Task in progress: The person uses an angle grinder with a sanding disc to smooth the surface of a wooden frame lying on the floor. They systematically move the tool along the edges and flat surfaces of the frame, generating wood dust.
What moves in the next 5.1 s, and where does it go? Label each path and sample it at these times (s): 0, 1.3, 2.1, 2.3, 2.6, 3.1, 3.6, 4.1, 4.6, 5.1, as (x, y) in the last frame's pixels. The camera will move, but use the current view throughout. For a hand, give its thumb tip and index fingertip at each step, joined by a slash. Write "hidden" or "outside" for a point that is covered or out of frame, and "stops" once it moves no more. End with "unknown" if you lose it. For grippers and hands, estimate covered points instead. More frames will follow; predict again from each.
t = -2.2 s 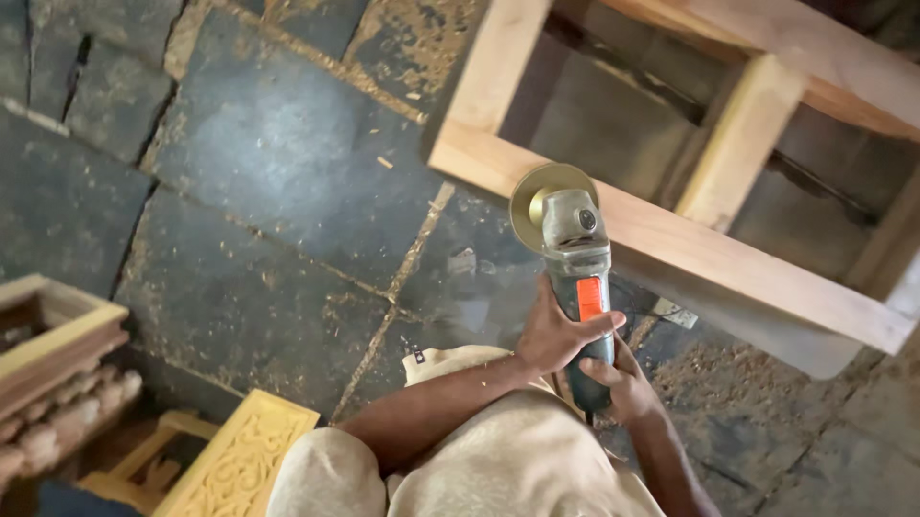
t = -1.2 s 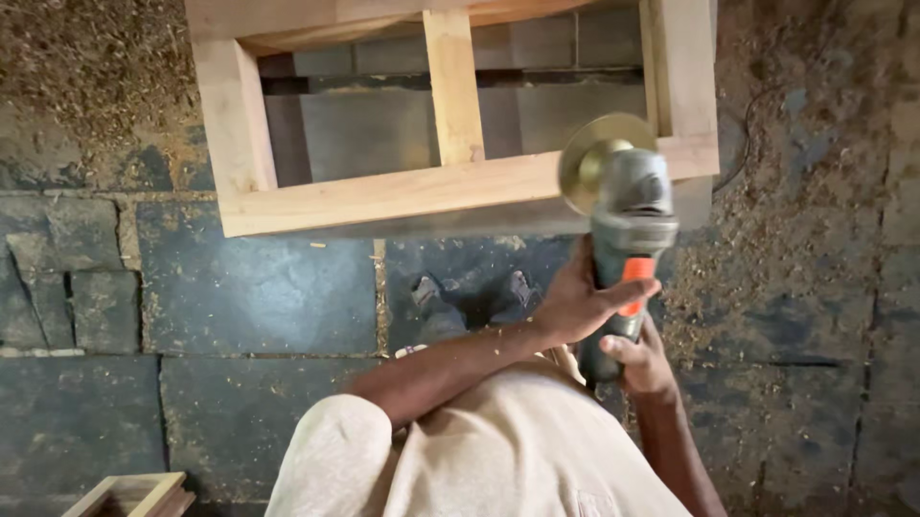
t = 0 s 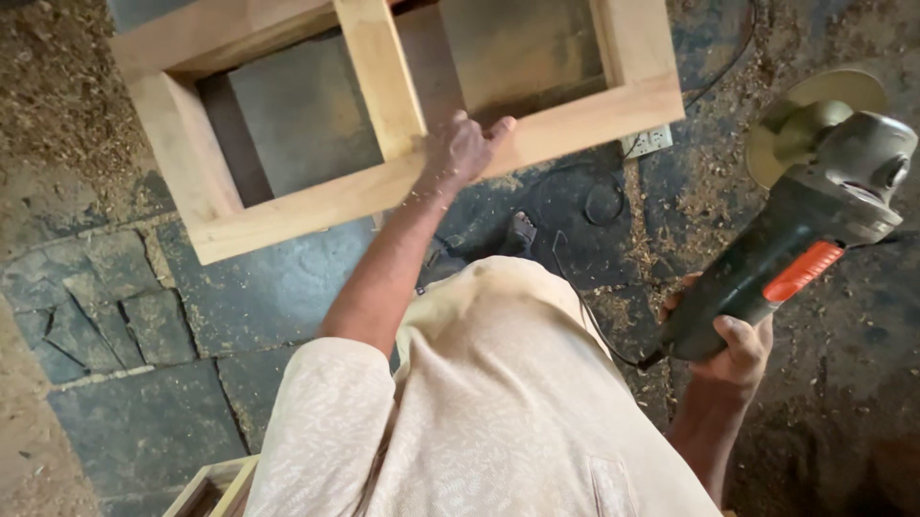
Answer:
angle grinder with orange switch: (798, 223) (634, 245) (589, 225) (547, 196) (538, 166) (424, 183) (222, 247) (291, 249) (271, 257) (335, 252)
wooden frame with two openings: (381, 75) (370, 50) stops
left hand: (512, 120)/(475, 132) (359, 248)/(295, 226) (246, 201)/(299, 207) (452, 252)/(462, 220) (555, 224)/(538, 176) (425, 218)/(437, 196) (197, 262)/(215, 242) (245, 270)/(244, 248) (227, 273)/(243, 255) (311, 269)/(308, 248)
right hand: (725, 322)/(720, 279) (576, 343)/(582, 293) (555, 323)/(548, 276) (528, 294)/(532, 245) (526, 273)/(531, 220) (454, 280)/(457, 235) (288, 300)/(299, 267) (357, 287)/(378, 258) (335, 278)/(356, 257) (392, 289)/(412, 263)

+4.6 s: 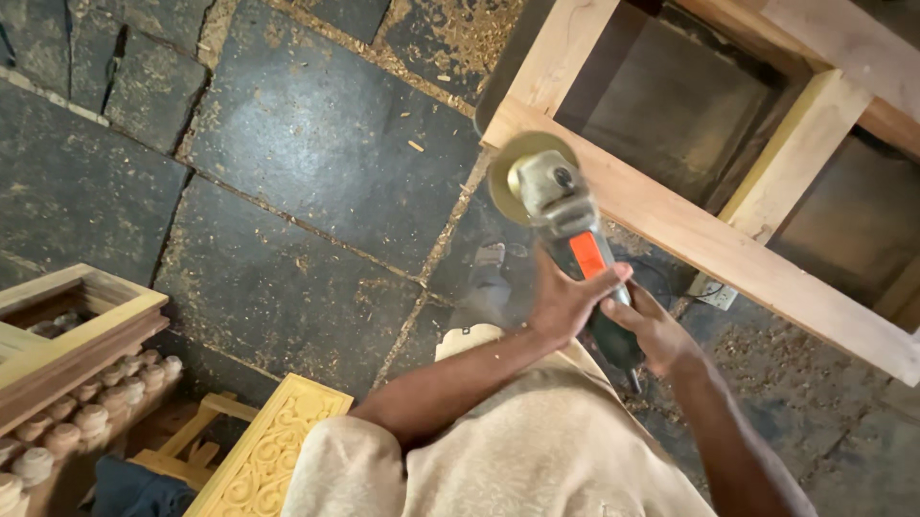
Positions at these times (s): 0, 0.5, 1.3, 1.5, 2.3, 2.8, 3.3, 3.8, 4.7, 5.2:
angle grinder with orange switch: (572, 241) (638, 288) (828, 388) (863, 406) (565, 200) (661, 263) (693, 290) (740, 316) (882, 365) (892, 326)
left hand: (623, 268)/(577, 230) (698, 327)/(650, 280) (909, 461)/(847, 383) outside/(846, 383) (620, 231)/(591, 193) (722, 309)/(682, 255) (749, 338)/(702, 277) (795, 369)/(759, 316) (898, 410)/(880, 368) (905, 369)/(896, 336)
right hand: (607, 303)/(602, 284) (655, 354)/(646, 327) (806, 454)/(777, 430) (842, 463)/(799, 443) (586, 274)/(580, 243) (668, 344)/(652, 309) (693, 368)/(671, 333) (727, 391)/(705, 355) (842, 411)/(817, 385) (840, 362)/(812, 341)

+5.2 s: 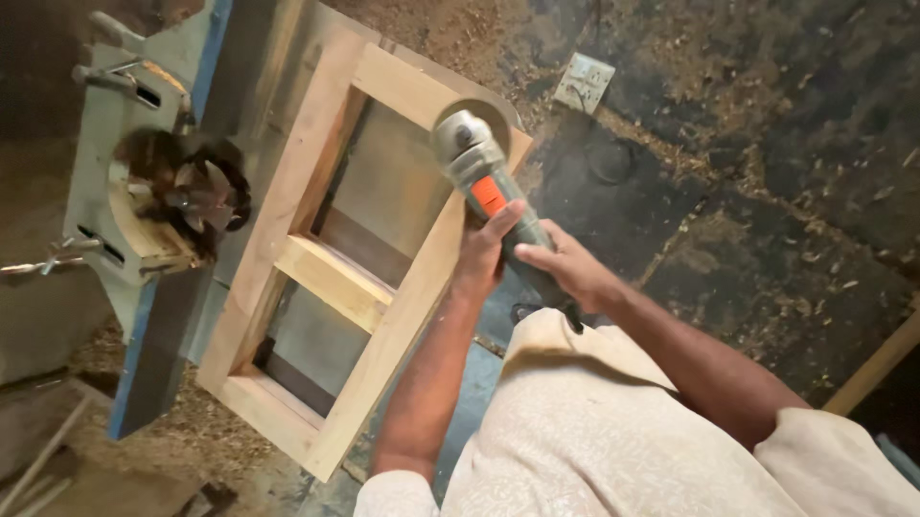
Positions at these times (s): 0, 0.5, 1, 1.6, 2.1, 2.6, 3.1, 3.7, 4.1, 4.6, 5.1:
angle grinder with orange switch: (486, 190) (488, 192) (475, 216) (480, 324) (524, 274) (523, 322) (564, 206) (538, 269) (477, 308) (476, 322) (567, 219)
left hand: (517, 208)/(500, 178) (516, 207)/(506, 186) (507, 226)/(493, 208) (516, 344)/(494, 306) (556, 292)/(541, 263) (566, 343)/(544, 306) (606, 231)/(568, 200) (570, 294)/(538, 260) (505, 335)/(481, 304) (507, 348)/(480, 312) (607, 246)/(592, 222)
right hand: (520, 248)/(518, 235) (523, 251)/(520, 238) (514, 268)/(508, 251) (531, 385)/(522, 339) (578, 352)/(567, 317) (585, 397)/(572, 348) (613, 276)/(596, 262) (583, 330)/(567, 314) (529, 364)/(522, 332) (528, 388)/(523, 345) (604, 295)/(592, 265)

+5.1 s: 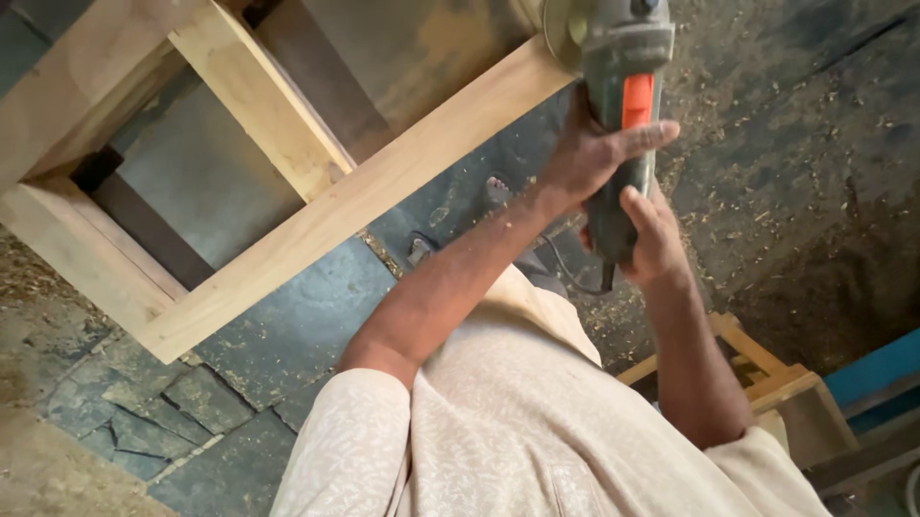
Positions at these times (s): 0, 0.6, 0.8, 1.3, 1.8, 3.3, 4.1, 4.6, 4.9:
angle grinder with orange switch: (624, 89) (606, 127) (569, 141) (431, 197) (524, 163) outside outside (580, 129) (468, 190)
left hand: (671, 131)/(647, 105) (646, 170)/(611, 122) (609, 188)/(586, 145) (466, 234)/(441, 193) (559, 207)/(541, 158) outside outside (615, 176)/(590, 128) (500, 233)/(481, 191)
right hand: (631, 191)/(611, 160) (608, 225)/(594, 190) (576, 236)/(570, 197) (463, 283)/(465, 243) (533, 256)/(529, 214) outside (581, 64)/(560, 57) (573, 227)/(563, 198) (490, 284)/(490, 239)

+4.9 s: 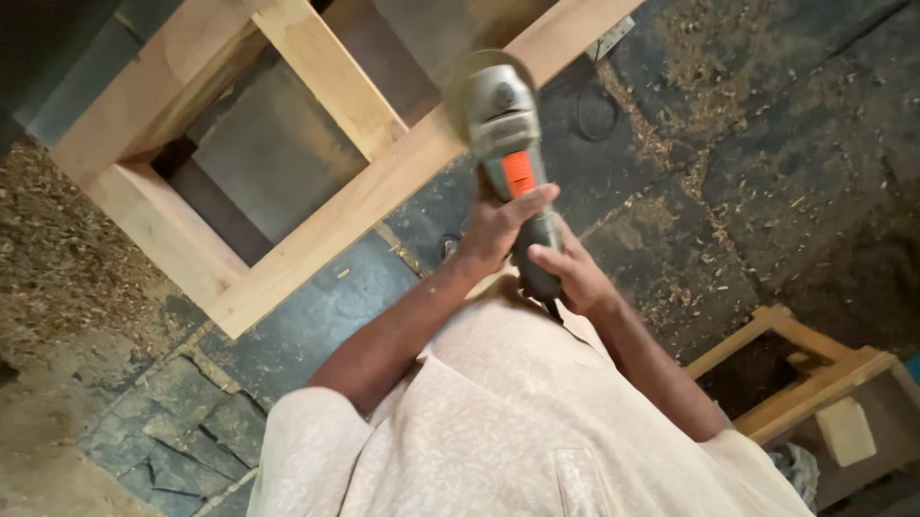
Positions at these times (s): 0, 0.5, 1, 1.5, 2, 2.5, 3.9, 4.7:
angle grinder with orange switch: (512, 161) (591, 113) outside outside outside outside outside (656, 72)
left hand: (549, 193)/(525, 161) (628, 151)/(591, 108) outside outside outside outside outside (696, 87)/(654, 28)
right hand: (536, 252)/(530, 215) (603, 207)/(589, 179) (662, 76)/(627, 77) outside (462, 20)/(452, 12) outside (648, 36)/(617, 42) (638, 164)/(615, 159)

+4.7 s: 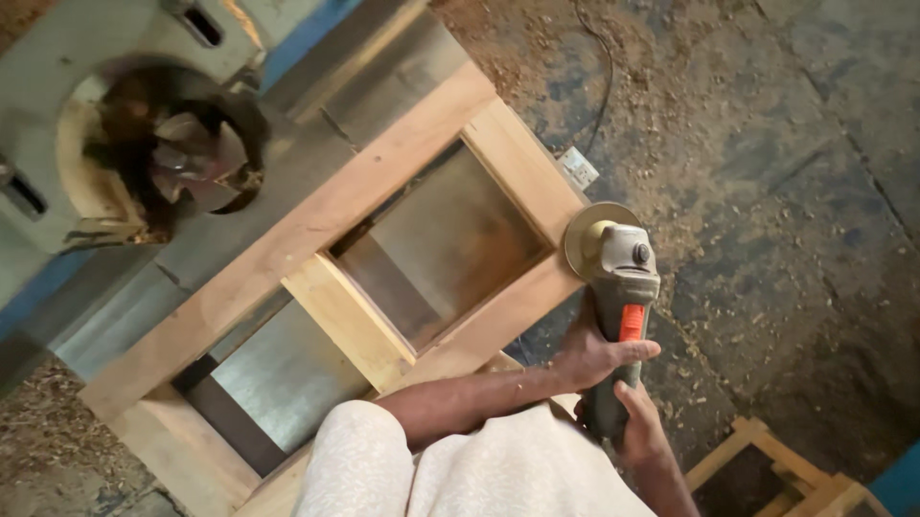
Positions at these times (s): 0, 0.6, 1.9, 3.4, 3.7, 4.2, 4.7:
angle grinder with orange switch: (622, 310) (503, 131) (611, 321) (594, 360) (574, 348) (438, 430) outside
left hand: (655, 348)/(614, 283) (532, 143)/(502, 121) (647, 357)/(604, 300) (640, 383)/(590, 346) (615, 380)/(565, 339) (458, 471)/(428, 426) outside
right hand: (622, 383)/(602, 365) (523, 200)/(503, 210) (624, 398)/(607, 368) (647, 427)/(617, 384) (628, 412)/(604, 387) (503, 472)/(497, 460) outside/(381, 508)

